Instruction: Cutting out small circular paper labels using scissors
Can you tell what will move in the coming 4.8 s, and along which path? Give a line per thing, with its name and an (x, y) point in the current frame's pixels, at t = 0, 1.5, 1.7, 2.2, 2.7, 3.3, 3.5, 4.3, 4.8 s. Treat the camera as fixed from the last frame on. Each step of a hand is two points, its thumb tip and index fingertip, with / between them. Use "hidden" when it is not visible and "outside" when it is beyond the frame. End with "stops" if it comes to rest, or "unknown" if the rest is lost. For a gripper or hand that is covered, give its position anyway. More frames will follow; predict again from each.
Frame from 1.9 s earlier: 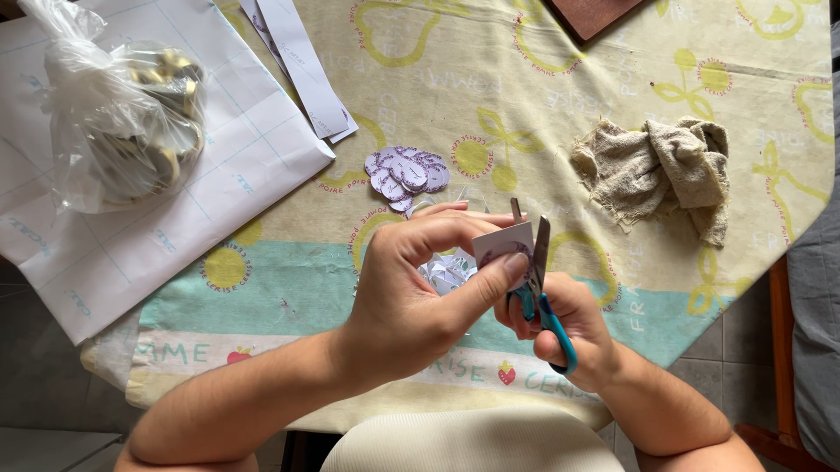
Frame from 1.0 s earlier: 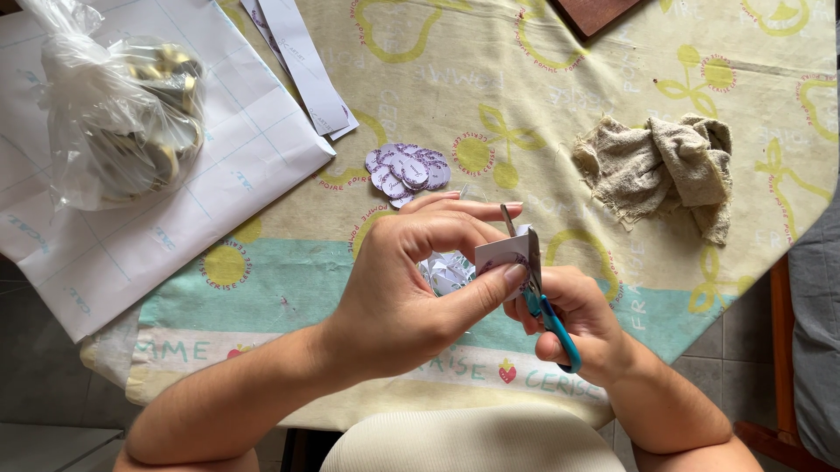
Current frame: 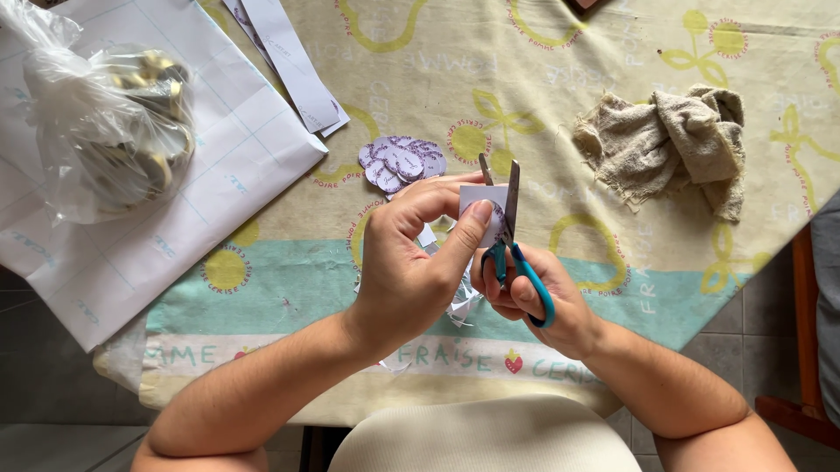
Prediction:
teal-handled scissors: (507, 240) (515, 246) (515, 246) (517, 246) (516, 246) (516, 247) (515, 247) (523, 254) (524, 253)
purple-printed paper label: (483, 212) (486, 219) (486, 218) (487, 214) (484, 215) (480, 214) (478, 214) (491, 233) (491, 233)
left hand: (484, 206)/(482, 236) (497, 232)/(496, 254) (500, 233)/(495, 254) (495, 231)/(486, 249) (492, 229)/(487, 246) (487, 226)/(475, 243) (483, 223)/(475, 239) (504, 246)/(493, 267) (505, 251)/(491, 269)
right hand: (521, 283)/(494, 295) (532, 296)/(510, 300) (532, 298)/(513, 303) (535, 298)/(524, 308) (532, 298)/(529, 309) (530, 300)/(532, 308) (528, 301)/(535, 308) (532, 307)/(510, 287) (533, 308)/(520, 295)

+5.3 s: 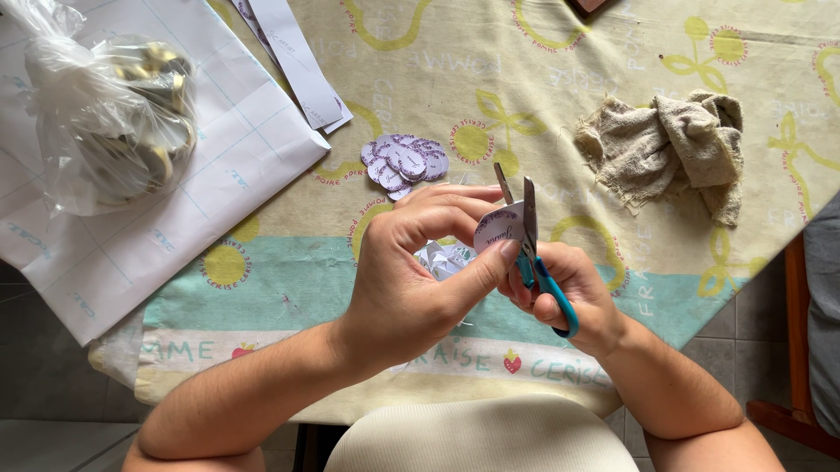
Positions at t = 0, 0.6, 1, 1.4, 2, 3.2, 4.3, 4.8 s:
left hand: (516, 245)/(496, 264) (509, 239)/(494, 258) (507, 233)/(492, 252) (499, 228)/(489, 247) (502, 233)/(490, 249) (514, 247)/(494, 268) (506, 234)/(493, 252) (509, 239)/(492, 254)
right hand: (544, 304)/(529, 303) (547, 304)/(540, 304) (543, 304)/(543, 304) (542, 302)/(545, 304) (547, 311)/(537, 307) (557, 316)/(538, 308) (548, 314)/(544, 311) (548, 315)/(541, 310)

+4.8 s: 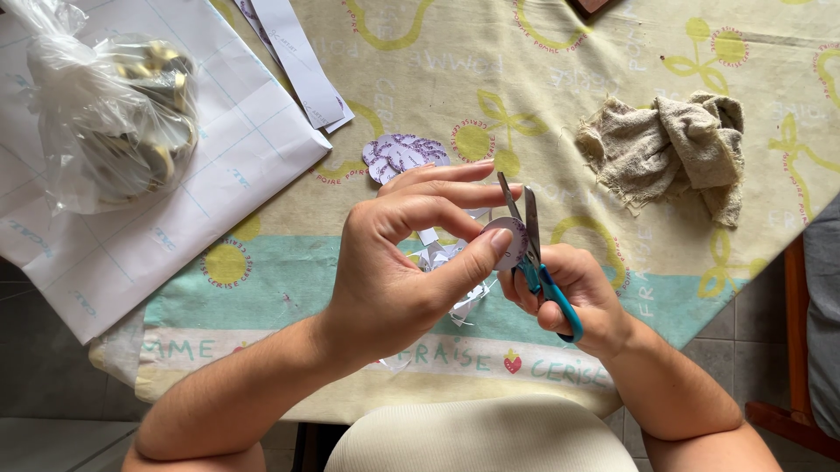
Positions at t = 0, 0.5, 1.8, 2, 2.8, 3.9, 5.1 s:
teal-handled scissors: (533, 258) (529, 257) (515, 240) (496, 249) (500, 253) (504, 261) (515, 275)
purple-printed paper label: (504, 243) (500, 242) (478, 220) (466, 230) (467, 239) (464, 246) (471, 259)
left hand: (511, 238)/(494, 253) (506, 234)/(491, 246) (483, 223)/(481, 237) (471, 233)/(470, 247) (469, 240)/(472, 257) (466, 249)/(466, 272) (473, 263)/(470, 277)
right hand: (549, 314)/(542, 310) (546, 314)/(547, 311) (517, 296)/(478, 280) (497, 303)/(480, 283) (496, 304)/(509, 290) (501, 316)/(493, 304) (517, 334)/(503, 303)

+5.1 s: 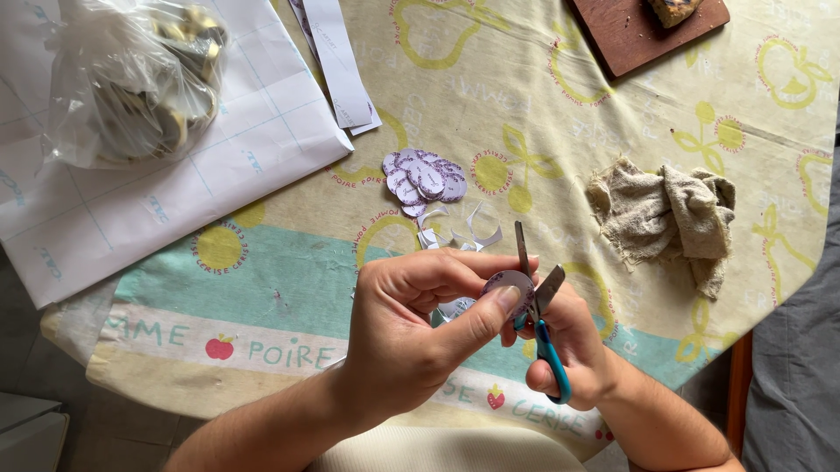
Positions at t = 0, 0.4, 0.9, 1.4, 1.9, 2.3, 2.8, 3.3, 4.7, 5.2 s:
teal-handled scissors: (535, 315) (535, 314) (536, 318) (535, 319) (556, 327) (668, 342) (606, 254) (603, 218) (536, 208) (550, 241)
purple-printed paper label: (508, 292) (508, 292) (507, 298) (507, 297) (508, 306) (526, 307) (524, 284) (518, 245) (440, 165) (440, 165)
purple-printed paper label: hidden hidden hidden hidden hidden hidden hidden hidden (390, 319) (421, 315)
left hand: (509, 297)/(503, 311) (509, 296)/(504, 310) (512, 305)/(503, 317) (510, 303)/(503, 316) (514, 317)/(505, 328) (543, 327)/(536, 310) (540, 301)/(527, 272) (537, 279)/(538, 230) (380, 360)/(373, 333) (430, 330)/(415, 325)
right hand: (537, 376)/(513, 340) (536, 373)/(519, 348) (540, 380)/(529, 354) (540, 379)/(522, 352) (552, 390)/(528, 360) (582, 351)/(570, 337) (553, 291)/(549, 302) (557, 247)/(552, 258) (522, 240)/(520, 237) (521, 283)/(529, 280)

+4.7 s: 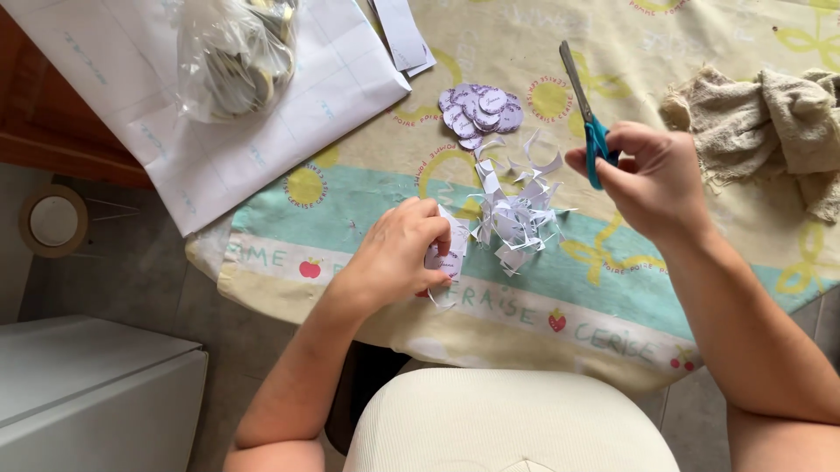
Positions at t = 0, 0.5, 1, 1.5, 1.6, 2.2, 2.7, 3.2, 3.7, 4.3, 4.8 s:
teal-handled scissors: (589, 121) (598, 142) (681, 85) (617, 156) (615, 156) (611, 163) (612, 170) (616, 176) (613, 178) (615, 192) (616, 189)
purple-printed paper label: (450, 245) (472, 220) (590, 128) (592, 123) (592, 125) (588, 124) (588, 129) (592, 141) (589, 143) (589, 160) (586, 164)
left hand: (443, 282)/(435, 256) (480, 233)/(466, 229) (615, 125)/(601, 129) (608, 114)/(607, 132) (606, 116)/(607, 133) (598, 118)/(597, 129) (601, 128)/(590, 134) (611, 136)/(602, 150) (609, 139)/(600, 146) (612, 158)/(601, 168) (613, 166)/(590, 174)
right hand: (575, 156)/(573, 153) (569, 188)/(578, 185) (646, 128)/(613, 144) (617, 204)/(561, 194) (615, 200)/(571, 200) (611, 202)/(580, 218) (612, 213)/(590, 230) (620, 222)/(574, 213) (618, 227)/(595, 231) (620, 245)/(576, 229) (626, 246)/(569, 222)

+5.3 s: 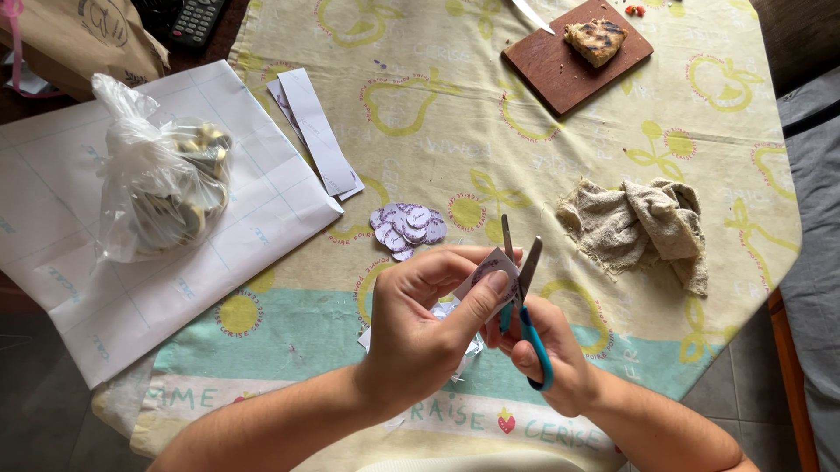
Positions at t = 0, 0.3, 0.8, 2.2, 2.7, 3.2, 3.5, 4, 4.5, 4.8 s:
teal-handled scissors: (518, 298) (521, 298) (524, 307) (527, 325) (535, 306) (527, 304) (527, 310) (527, 316) (530, 320) (532, 324)
purple-printed paper label: (488, 282) (490, 282) (491, 289) (485, 312) (499, 286) (493, 289) (493, 294) (489, 299) (487, 301) (491, 312)
left hand: (504, 277)/(503, 300) (505, 280)/(506, 300) (508, 289)/(505, 307) (512, 315)/(494, 325) (516, 295)/(511, 288) (509, 289)/(513, 304) (511, 295)/(516, 308) (513, 297)/(513, 316) (515, 305)/(513, 308) (515, 316)/(511, 324)
right hand: (521, 349)/(500, 341) (525, 349)/(515, 344) (530, 361)/(516, 353) (537, 385)/(528, 365) (538, 359)/(519, 355) (526, 356)/(488, 318) (529, 362)/(522, 350) (533, 370)/(521, 356) (535, 372)/(534, 360) (542, 380)/(497, 341)

